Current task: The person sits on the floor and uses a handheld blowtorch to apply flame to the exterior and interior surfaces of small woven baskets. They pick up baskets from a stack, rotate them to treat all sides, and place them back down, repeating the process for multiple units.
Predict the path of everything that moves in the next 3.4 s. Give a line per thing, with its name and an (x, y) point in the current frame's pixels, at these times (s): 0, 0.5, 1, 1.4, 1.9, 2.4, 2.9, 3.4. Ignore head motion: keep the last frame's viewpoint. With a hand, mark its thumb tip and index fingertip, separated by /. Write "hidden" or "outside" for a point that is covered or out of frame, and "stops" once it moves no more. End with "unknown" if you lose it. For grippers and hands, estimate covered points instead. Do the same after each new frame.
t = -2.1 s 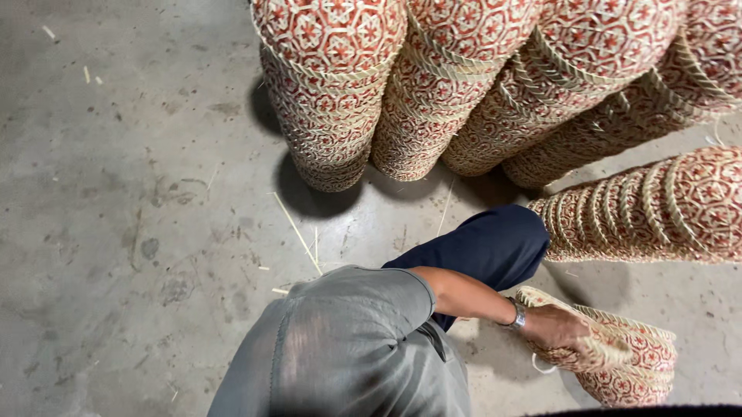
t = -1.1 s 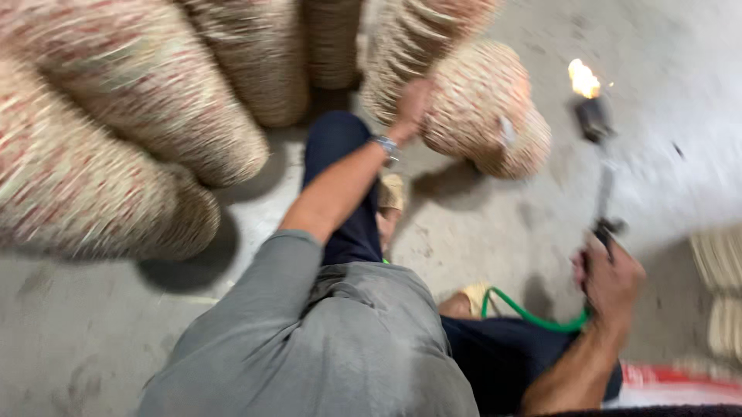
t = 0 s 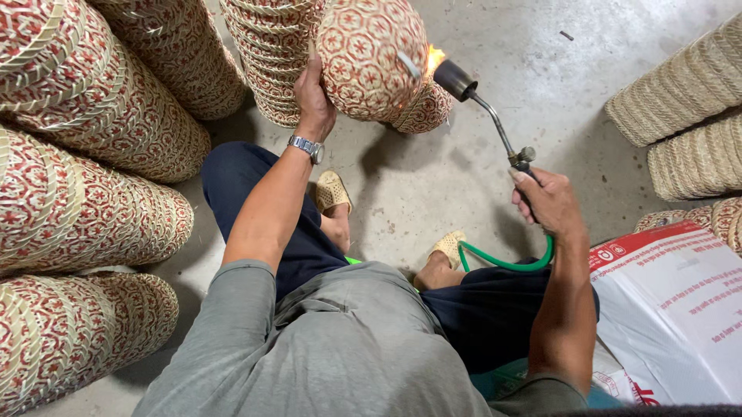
blowtorch with green hose: (494, 118) (455, 121) (500, 121) (485, 134) (507, 104) (479, 114) (547, 92) (540, 85)
red patterned woven basket: (371, 58) (381, 61) (379, 66) (374, 59) (394, 86) (366, 47) (390, 41) outside
left hand: (312, 56)/(327, 45) (343, 62)/(358, 67) (330, 51)/(343, 64) (324, 63)/(337, 47) (353, 80)/(361, 87) (323, 55)/(337, 48) (329, 40)/(341, 44) outside
right hand: (514, 172)/(514, 194) (490, 172)/(496, 190) (529, 172)/(531, 195) (512, 181)/(516, 201) (529, 154)/(530, 176) (507, 178)/(509, 198) (551, 152)/(546, 172) (544, 141)/(542, 164)

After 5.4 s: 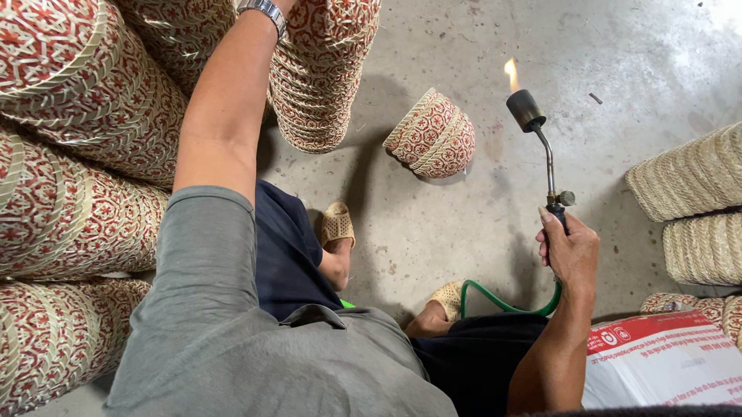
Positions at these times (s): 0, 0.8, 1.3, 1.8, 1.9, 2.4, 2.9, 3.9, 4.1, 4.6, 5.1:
blowtorch with green hose: (547, 151) (570, 145) (574, 139) (573, 142) (571, 142) (551, 155) (462, 200) (459, 223) (459, 227) (499, 208) (461, 234)
red patterned woven basket: (413, 125) (413, 125) (413, 125) (423, 118) (424, 123) (404, 199) (401, 231) (372, 259) (380, 251) (351, 144) (341, 120)
short stack of nested baskets: (437, 139) (437, 139) (437, 139) (440, 135) (440, 138) (428, 188) (441, 231) (430, 251) (418, 261) (360, 351) (360, 351)
left hand: (337, 11)/(330, 5) (385, 97)/(378, 92) (370, 117)/(375, 96) (414, 119)/(398, 105) (415, 127)/(403, 118) (421, 223)/(416, 223) (412, 231)/(416, 235) (390, 247)/(380, 250) (386, 236)/(381, 229) (307, 110)/(310, 126) (265, 75)/(280, 99)
right hand: (544, 211)/(539, 227) (559, 207)/(553, 226) (565, 201)/(559, 220) (566, 199)/(559, 206) (564, 199)/(559, 209) (521, 216)/(527, 228) (428, 242)/(453, 247) (424, 254)/(453, 260) (430, 258)/(451, 263) (488, 281)/(479, 291) (480, 310)/(478, 326)

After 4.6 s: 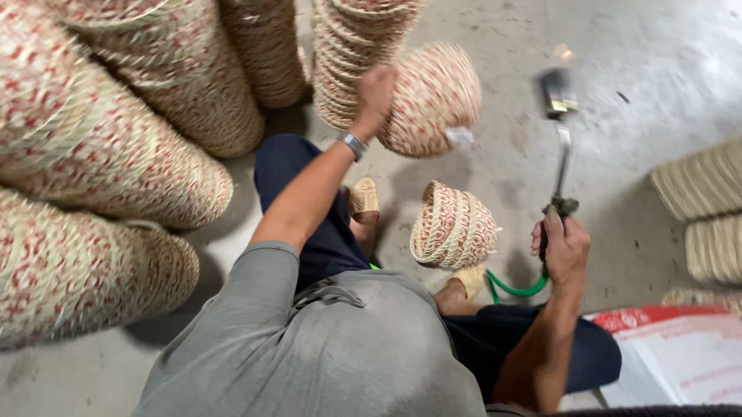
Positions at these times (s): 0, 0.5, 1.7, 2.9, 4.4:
blowtorch with green hose: (565, 148) (536, 161) (526, 175) (526, 158) (545, 174)
red patterned woven basket: (429, 101) (431, 73) (440, 66) (447, 81) (451, 74)
left hand: (395, 70)/(393, 87) (373, 33)/(380, 55) (379, 58)/(407, 51) (409, 68)/(421, 68) (400, 58)/(415, 52)
right hand: (551, 212)/(541, 224) (551, 224)/(545, 242) (545, 237)/(539, 255) (533, 220)/(532, 237) (561, 227)/(558, 251)

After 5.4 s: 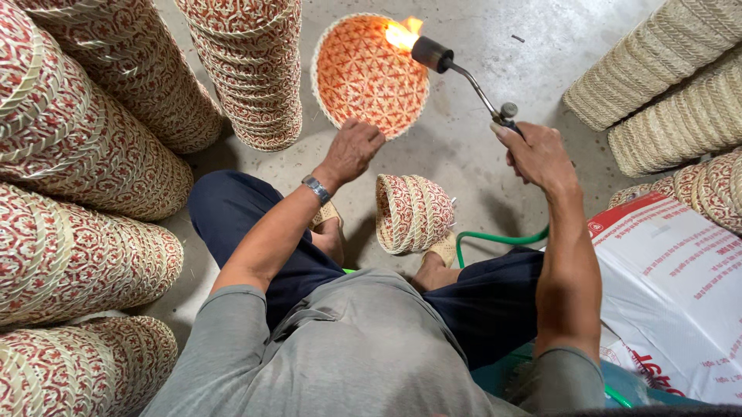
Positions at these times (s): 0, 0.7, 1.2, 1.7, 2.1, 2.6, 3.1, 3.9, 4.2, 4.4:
blowtorch with green hose: (470, 79) (487, 64) (480, 69) (411, 106) (402, 118) (401, 113) (400, 96) (453, 104) (458, 102) (464, 94)
red patterned woven basket: (370, 76) (410, 107) (416, 153) (394, 98) (379, 75) (368, 64) (360, 58) (355, 55) (358, 57) (363, 62)
left hand: (373, 143)/(378, 140) (418, 178)/(425, 166) (379, 121)/(375, 116) (348, 116)/(350, 107) (343, 113)/(334, 93) (337, 105)/(327, 87) (336, 102)/(317, 90) (329, 87)/(311, 81) (321, 78)/(321, 72) (325, 78)/(328, 83)
right hand: (495, 127)/(507, 153) (457, 129)/(469, 144) (471, 139)/(487, 146) (443, 161)/(444, 156) (439, 162)/(446, 159) (429, 155)/(440, 156) (424, 149)/(438, 149) (471, 159)/(477, 176) (479, 154)/(485, 173) (483, 148)/(489, 169)

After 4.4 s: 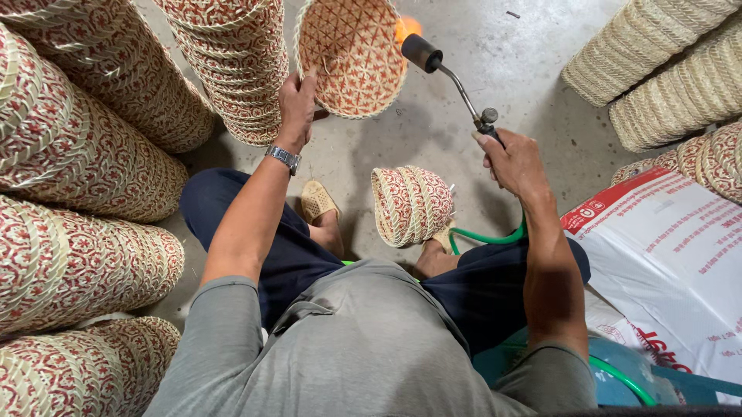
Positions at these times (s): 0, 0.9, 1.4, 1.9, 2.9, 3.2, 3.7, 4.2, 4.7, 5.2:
blowtorch with green hose: (456, 81) (463, 87) (426, 83) (497, 73) (496, 73) (462, 82) (406, 96) (441, 67) (419, 117) (453, 68)
red patterned woven basket: (351, 53) (361, 64) (381, 96) (383, 142) (338, 74) (345, 76) (312, 43) (318, 58) (316, 48) (340, 56)
left hand: (313, 72)/(317, 77) (315, 79)/(317, 73) (335, 87)/(312, 60) (358, 184)/(352, 151) (316, 77)/(322, 72) (309, 76)/(328, 83) (286, 59)/(299, 62) (253, 69)/(273, 65) (266, 65)/(277, 49) (296, 61)/(312, 70)
right hand: (478, 136)/(485, 158) (484, 141)/(490, 164) (463, 137)/(466, 158) (493, 132)/(493, 150) (496, 133)/(497, 149) (452, 117)/(452, 133) (455, 148)/(461, 164) (479, 123)/(484, 143) (463, 155)/(472, 176) (489, 122)/(495, 145)

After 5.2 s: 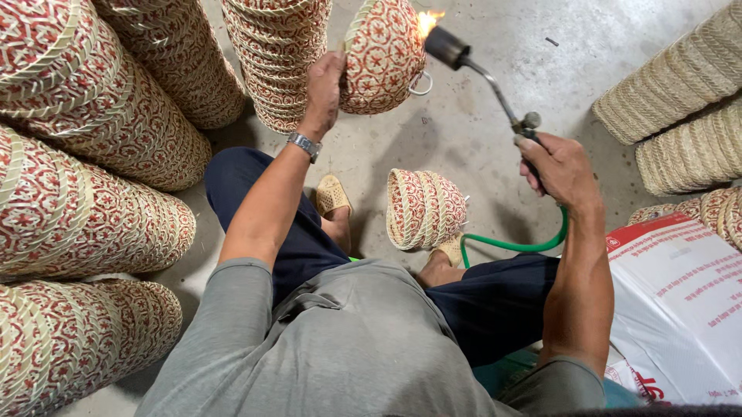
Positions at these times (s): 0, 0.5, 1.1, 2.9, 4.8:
blowtorch with green hose: (494, 86) (519, 78) (456, 131) (520, 67) (506, 62)
red patterned woven basket: (381, 56) (389, 72) (379, 50) outside hidden
left hand: (339, 53)/(351, 64) (331, 53)/(348, 59) (341, 56)/(353, 52) outside outside
right hand: (520, 143)/(521, 167) (547, 133)/(545, 161) (497, 171)/(501, 192) (532, 128)/(524, 149) (520, 123)/(512, 142)

